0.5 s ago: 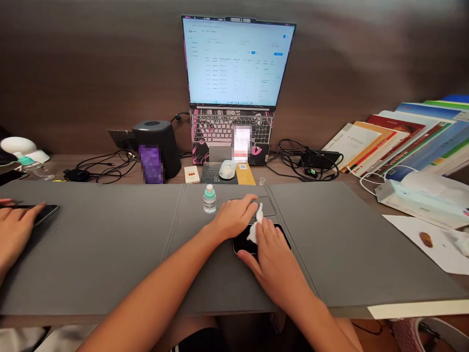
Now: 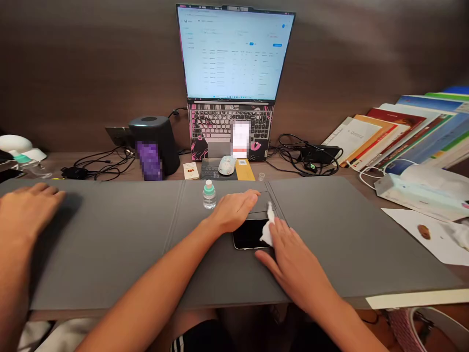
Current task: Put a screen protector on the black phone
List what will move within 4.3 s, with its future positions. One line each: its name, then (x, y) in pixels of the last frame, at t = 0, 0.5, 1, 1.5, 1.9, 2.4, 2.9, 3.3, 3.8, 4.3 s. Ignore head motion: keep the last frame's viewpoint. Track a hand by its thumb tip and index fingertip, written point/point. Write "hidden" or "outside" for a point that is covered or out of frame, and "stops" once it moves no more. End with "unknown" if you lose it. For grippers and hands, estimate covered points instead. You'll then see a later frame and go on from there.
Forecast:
white cleaning wipe: (268, 228) (230, 246) (245, 235) (253, 232) (272, 231) (242, 246) (235, 254) (229, 244) (268, 237) (234, 243)
left hand: (252, 195)/(257, 200) (247, 191)/(255, 197) (254, 197)/(258, 207) (262, 203)/(253, 214) (261, 201)/(252, 213) (257, 197)/(255, 206) (256, 196)/(253, 205) (252, 194)/(252, 203) stops
right hand: (253, 253)/(264, 224) (223, 277)/(230, 235) (235, 266)/(244, 227) (241, 261)/(253, 220) (268, 257)/(268, 223) (242, 271)/(240, 230) (233, 288)/(237, 243) (226, 275)/(228, 232) (261, 266)/(266, 226) (227, 278)/(231, 227)

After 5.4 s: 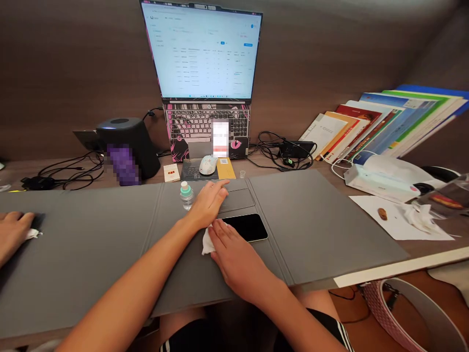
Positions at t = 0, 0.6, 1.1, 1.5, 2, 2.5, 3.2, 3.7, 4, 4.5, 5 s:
white cleaning wipe: (208, 242) (265, 184) (271, 191) stops
clear glass screen protector: (235, 199) (235, 199) (236, 195) (238, 195) (239, 188) (241, 191) (238, 204) (230, 221) stops
left hand: (224, 188)/(230, 183) (222, 203)/(230, 188) (230, 211)/(231, 190) (230, 212)/(234, 191) (231, 210)/(234, 186) (235, 209)/(234, 184) (241, 218)/(230, 202) (221, 188)/(233, 197) (226, 192)/(230, 208) (226, 196)/(225, 213) (226, 214)/(227, 218)
right hand: (216, 253)/(206, 230) (274, 191)/(260, 185) (251, 207)/(239, 184) (251, 206)/(240, 181) (254, 189)/(244, 177) (261, 173)/(249, 182) (255, 212)/(244, 196) (243, 230)/(233, 214) (243, 233)/(232, 215) (243, 235)/(232, 218) (242, 234)/(229, 218)

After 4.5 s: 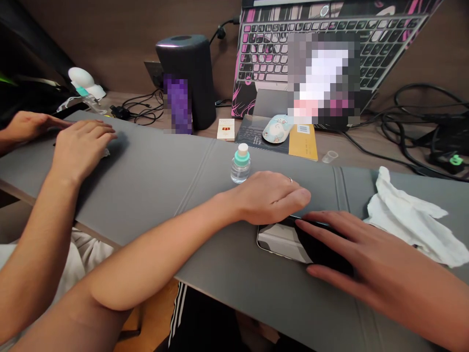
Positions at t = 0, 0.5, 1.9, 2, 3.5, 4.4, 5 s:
clear glass screen protector: (302, 242) (302, 243) (300, 242) (300, 242) (302, 241) (318, 247) (310, 243)
left hand: (307, 192)/(290, 213) (291, 214)/(289, 219) (291, 220)/(289, 222) (291, 219)/(289, 222) (292, 217)/(290, 223) (303, 269)/(315, 226) (305, 229)/(304, 220)
right hand: (313, 262)/(298, 225) (311, 259)/(294, 222) (308, 258)/(290, 222) (308, 257)/(290, 222) (324, 252)/(306, 215) (354, 229)/(342, 226) (338, 240)/(330, 234)

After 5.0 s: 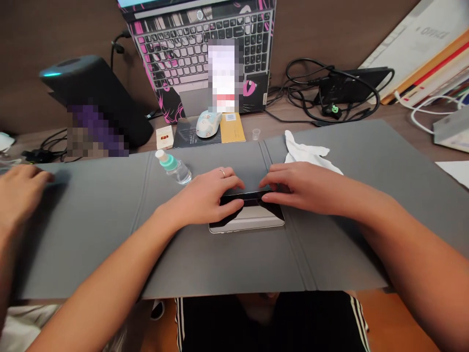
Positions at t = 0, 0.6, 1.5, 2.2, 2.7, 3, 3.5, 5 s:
left hand: (241, 199)/(242, 192) (243, 204)/(241, 198) (242, 204)/(241, 197) (239, 183)/(241, 194) (241, 187)/(240, 202) (238, 195)/(244, 196) (237, 200)/(240, 198) (236, 198)/(240, 198)
right hand: (264, 196)/(265, 194) (261, 203)/(260, 194) (262, 202)/(260, 195) (260, 200)/(259, 196) (260, 200)/(257, 195) (259, 200)/(256, 194) (257, 200)/(254, 195) (262, 223)/(242, 194)

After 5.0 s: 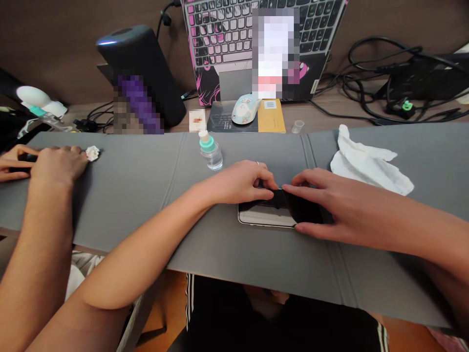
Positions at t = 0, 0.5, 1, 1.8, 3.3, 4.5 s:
white cleaning wipe: (366, 163) (366, 163) (366, 163) (366, 163) (353, 166) (257, 206)
left hand: (271, 194)/(274, 195) (271, 195)/(274, 195) (270, 196)/(272, 195) (273, 181)/(273, 190) (261, 174)/(269, 176) (262, 167)/(272, 171)
right hand: (299, 226)/(278, 191) (299, 226)/(279, 190) (285, 204)/(283, 191) (298, 188)/(303, 192) (342, 169)/(343, 165) (260, 208)/(263, 217)

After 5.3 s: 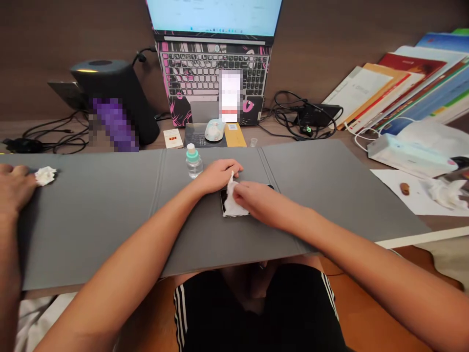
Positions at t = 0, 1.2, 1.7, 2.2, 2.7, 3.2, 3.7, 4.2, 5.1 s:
white cleaning wipe: (233, 198) (232, 204) (219, 211) (219, 200) (256, 192) (249, 186) (255, 181) (266, 170) (284, 202)
left hand: (237, 167)/(242, 173) (240, 155)/(239, 177) (239, 155)/(237, 178) (239, 154)/(237, 177) (239, 157)/(240, 178) (237, 150)/(246, 172) (256, 179)/(252, 170) (257, 165)/(249, 164) (238, 218)/(230, 184)
right hand: (241, 199)/(240, 206) (237, 202)/(245, 211) (228, 207)/(233, 215) (228, 195)/(233, 201) (259, 193)/(269, 199) (252, 189)/(258, 194) (251, 177)/(257, 182) (262, 166)/(252, 162) (290, 208)/(270, 203)

